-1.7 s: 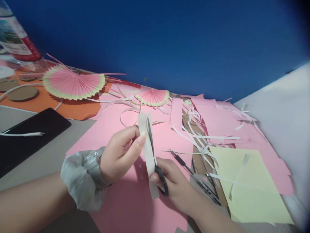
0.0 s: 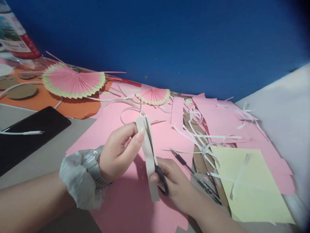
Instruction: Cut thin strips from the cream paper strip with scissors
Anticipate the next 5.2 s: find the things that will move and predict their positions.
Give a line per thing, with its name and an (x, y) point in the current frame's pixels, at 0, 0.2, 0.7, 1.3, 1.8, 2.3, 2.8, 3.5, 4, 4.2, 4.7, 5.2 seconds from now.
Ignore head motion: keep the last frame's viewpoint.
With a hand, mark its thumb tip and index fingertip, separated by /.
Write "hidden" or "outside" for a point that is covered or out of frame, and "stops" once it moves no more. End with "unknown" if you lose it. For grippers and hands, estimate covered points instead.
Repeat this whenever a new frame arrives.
cream paper strip: (149, 159) (148, 159) (150, 161) (150, 161) (151, 162) (149, 164) (150, 165) (149, 167) (149, 167) stops
right hand: (147, 170)/(158, 181) (148, 171)/(157, 182) (149, 172)/(157, 181) (149, 169)/(157, 180) (148, 169)/(157, 178) (144, 171)/(153, 181) (147, 172)/(147, 184) (145, 173)/(155, 182) (148, 173)/(159, 181) (147, 170)/(157, 180) (152, 173)/(151, 181) (152, 172)/(154, 181)

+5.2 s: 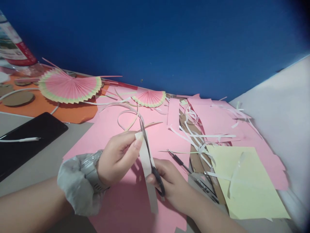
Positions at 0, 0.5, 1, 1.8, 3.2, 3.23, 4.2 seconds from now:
black-handled scissors: (151, 163) (151, 163) (151, 162) (152, 162) (207, 146) (206, 146) (207, 143)
cream paper strip: (147, 171) (147, 172) (148, 173) (148, 174) (155, 195) (156, 195) (150, 152)
thin cut paper strip: hidden hidden hidden hidden (181, 163) (181, 164) (140, 130)
left hand: (139, 139)/(132, 156) (142, 140)/(135, 158) (144, 141)/(138, 161) (144, 141)/(136, 160) (153, 154)/(152, 162) (153, 154)/(153, 163) (136, 127)/(130, 142)
right hand: (147, 175)/(151, 183) (149, 175)/(142, 183) (148, 174)/(152, 181) (144, 175)/(151, 184) (205, 159)/(173, 151) (203, 159)/(172, 151) (203, 148)/(176, 146)

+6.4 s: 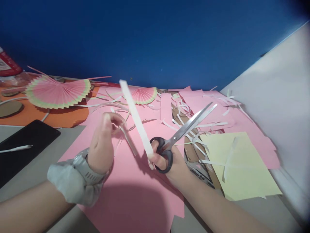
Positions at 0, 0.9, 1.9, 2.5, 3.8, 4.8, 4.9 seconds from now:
black-handled scissors: (171, 141) (153, 140) (145, 151) (143, 148) (143, 148) (143, 146) (142, 145)
cream paper strip: (136, 119) (121, 100) (123, 104) (123, 106) (123, 103) (122, 108) (122, 110)
right hand: (147, 154)/(154, 158) (160, 152)/(139, 162) (138, 172)/(137, 168) (143, 167)/(142, 172) (135, 169)/(140, 170) (142, 163)/(135, 168) (140, 164)/(133, 167)

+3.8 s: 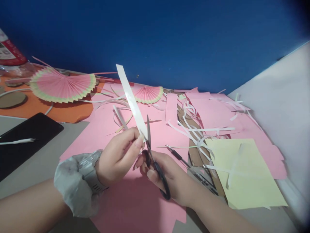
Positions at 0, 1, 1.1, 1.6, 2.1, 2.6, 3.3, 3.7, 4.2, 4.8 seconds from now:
black-handled scissors: (149, 150) (150, 148) (149, 147) (148, 144) (148, 144) (147, 143) (145, 146) stops
cream paper strip: (132, 102) (130, 107) (130, 108) (128, 105) (127, 105) (127, 103) (125, 104) (124, 103) (127, 105) (126, 105)
left hand: (143, 139)/(140, 152) (141, 138)/(139, 151) (141, 138)/(139, 150) (142, 135)/(140, 149) (141, 134)/(138, 148) (142, 134)/(138, 148) (134, 125)/(133, 139) (134, 125)/(133, 138) stops
right hand: (141, 172)/(144, 172) (150, 167)/(140, 170) (146, 167)/(138, 168) (149, 163)/(136, 167) (147, 161)/(136, 168) (147, 161)/(138, 170) (144, 166)/(139, 172) (145, 164)/(139, 173) stops

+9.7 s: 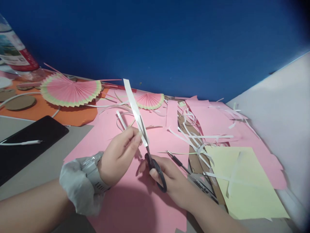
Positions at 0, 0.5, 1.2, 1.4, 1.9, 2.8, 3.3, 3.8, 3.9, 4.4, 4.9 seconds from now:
cream paper strip: (136, 112) (136, 111) (136, 110) (135, 109) (136, 110) (136, 109) (134, 110) (132, 113) (133, 115) (136, 118) (137, 118)
right hand: (148, 168)/(146, 178) (149, 168)/(145, 178) (148, 168)/(148, 178) (148, 167)/(149, 179) (148, 166)/(147, 178) (147, 166)/(148, 178) (144, 169)/(144, 178) (143, 174)/(144, 179) stops

